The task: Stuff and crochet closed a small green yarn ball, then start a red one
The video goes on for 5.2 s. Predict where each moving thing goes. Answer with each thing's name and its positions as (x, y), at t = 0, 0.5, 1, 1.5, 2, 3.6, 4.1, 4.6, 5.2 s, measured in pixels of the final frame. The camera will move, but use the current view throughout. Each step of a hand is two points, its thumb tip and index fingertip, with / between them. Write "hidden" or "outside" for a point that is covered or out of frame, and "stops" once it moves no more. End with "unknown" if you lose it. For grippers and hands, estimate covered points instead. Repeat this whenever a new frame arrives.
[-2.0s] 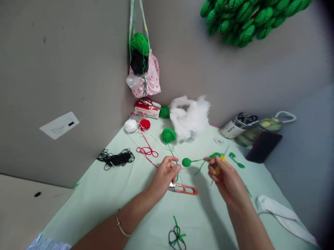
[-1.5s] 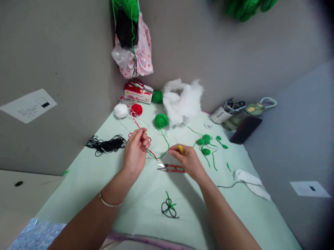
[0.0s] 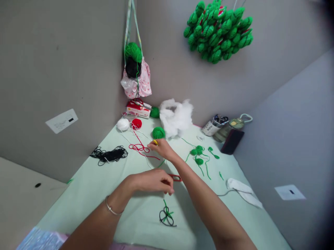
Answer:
yellow crochet hook: (155, 142) (167, 132) (165, 139) (190, 144) (189, 134) (322, 142) (183, 131) (291, 140) (202, 132)
red yarn ball: (136, 124) (136, 124) (136, 124) (136, 124) (136, 124) (319, 129) (175, 146) (280, 152) (193, 144)
left hand: (172, 192)/(171, 197) (161, 173)/(155, 174) (153, 150)/(158, 136) (120, 127)/(123, 134) (171, 174)/(173, 177) (120, 89)/(132, 93) (162, 109)/(167, 112) (168, 146)/(171, 144) (160, 141)/(162, 141)
right hand: (147, 146)/(150, 149) (155, 131)/(155, 134) (154, 140)/(157, 141) (182, 143)/(182, 144) (180, 134)/(178, 139) (306, 123)/(275, 132) (180, 132)/(172, 139) (279, 136)/(249, 142) (196, 129)/(191, 143)

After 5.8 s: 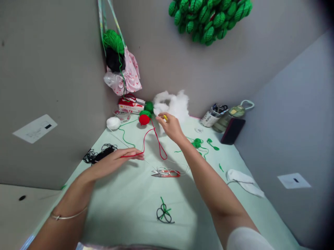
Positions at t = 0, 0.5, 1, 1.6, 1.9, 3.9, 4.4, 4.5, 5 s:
yellow crochet hook: (165, 118) (176, 175) (194, 165) (198, 165) (194, 163) (189, 166) (191, 165) (190, 165) (194, 164)
black and green yarn scraps: (164, 212) (164, 212) (164, 212) (164, 212) (164, 212) (164, 212) (167, 209) (186, 197) (247, 182)
left hand: (135, 155)/(143, 156) (167, 154)/(177, 157) (167, 166)/(167, 175) (175, 158)/(173, 162) (174, 160)/(172, 163) unknown
right hand: (156, 118)/(158, 119) (163, 174)/(163, 178) (180, 163)/(180, 166) (185, 164)/(185, 170) (184, 159)/(179, 163) (177, 163)/(176, 165) (178, 163)/(178, 165) (178, 161)/(178, 164) (180, 160)/(180, 164)

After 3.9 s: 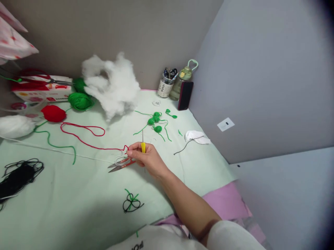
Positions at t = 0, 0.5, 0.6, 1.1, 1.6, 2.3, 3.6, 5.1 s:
yellow crochet hook: (144, 147) (144, 146) (143, 147) (147, 144) (142, 145) (145, 146) (144, 149) (139, 156)
black and green yarn scraps: (131, 201) (137, 195) (152, 176) (199, 138) stops
right hand: (126, 152)/(129, 152) (127, 151)/(131, 151) (125, 149)/(131, 151) (129, 147)/(133, 150) (127, 147)/(130, 150) (127, 148)/(130, 150) (125, 151)/(129, 153) (131, 155)/(122, 150)

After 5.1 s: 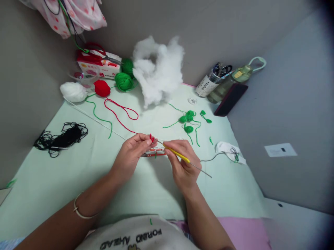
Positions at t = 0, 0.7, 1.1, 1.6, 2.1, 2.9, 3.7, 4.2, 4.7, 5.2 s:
yellow crochet hook: (178, 154) (179, 145) (180, 146) (186, 151) (184, 145) (185, 142) (184, 148) (183, 159) (182, 164) (189, 144)
left hand: (152, 139)/(152, 141) (154, 140)/(151, 143) (152, 140)/(148, 144) (152, 142)/(148, 147) (149, 138)/(146, 142) (148, 136)/(145, 140) (153, 140)/(150, 144) (157, 145)/(155, 149) (158, 146)/(155, 149) (158, 148)/(156, 152)
right hand: (167, 149)/(164, 143) (169, 142)/(166, 140) (170, 145)/(167, 142) (170, 150)/(171, 148) (177, 142)/(170, 143) (179, 141)/(178, 139) (176, 147)/(175, 146) (177, 158)/(166, 149) (171, 160)/(161, 150) (191, 141)/(177, 144)

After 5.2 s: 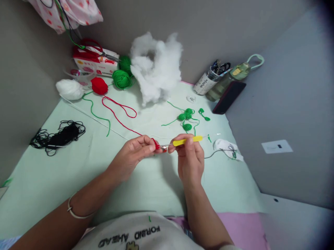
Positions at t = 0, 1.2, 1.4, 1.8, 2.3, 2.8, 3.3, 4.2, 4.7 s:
yellow crochet hook: (187, 141) (190, 159) (194, 159) (189, 156) (185, 161) (199, 147) (194, 146) (176, 168) (193, 144)
left hand: (157, 145)/(154, 149) (121, 123)/(141, 166) (152, 142)/(164, 143) (161, 147)/(163, 141) (161, 146)/(164, 135) (159, 146)/(163, 136) (160, 145)/(162, 135) (161, 146)/(164, 138) (162, 148)/(164, 138)
right hand: (190, 138)/(175, 141) (175, 157)/(168, 157) (176, 154)/(171, 154) (171, 151)/(167, 150) (169, 152)/(162, 146) (180, 145)/(174, 145) (181, 146)/(171, 146) (166, 153)/(158, 147) (180, 144)/(171, 145)

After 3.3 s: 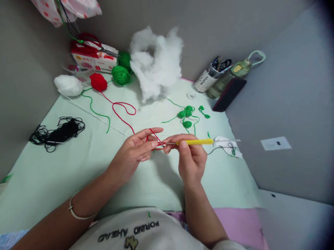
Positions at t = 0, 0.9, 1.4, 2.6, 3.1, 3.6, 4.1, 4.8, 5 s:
yellow crochet hook: (195, 142) (176, 163) (193, 139) (197, 143) (198, 143) (195, 142) (197, 142) (191, 141) (189, 144)
left hand: (161, 141)/(163, 131) (162, 142)/(164, 134) (163, 144)/(165, 134) (162, 143)/(161, 144) (161, 143)/(159, 144) (163, 145)/(161, 146) (162, 144)/(160, 146) (165, 147)/(162, 136) (167, 149)/(159, 126)
right hand: (181, 142)/(171, 141) (166, 148)/(158, 142) (180, 139)/(171, 141) (184, 140)/(176, 142) (184, 141)/(177, 142) (183, 141)/(175, 143) (184, 141)/(176, 143) (182, 140)/(173, 142) (176, 143)/(168, 144)

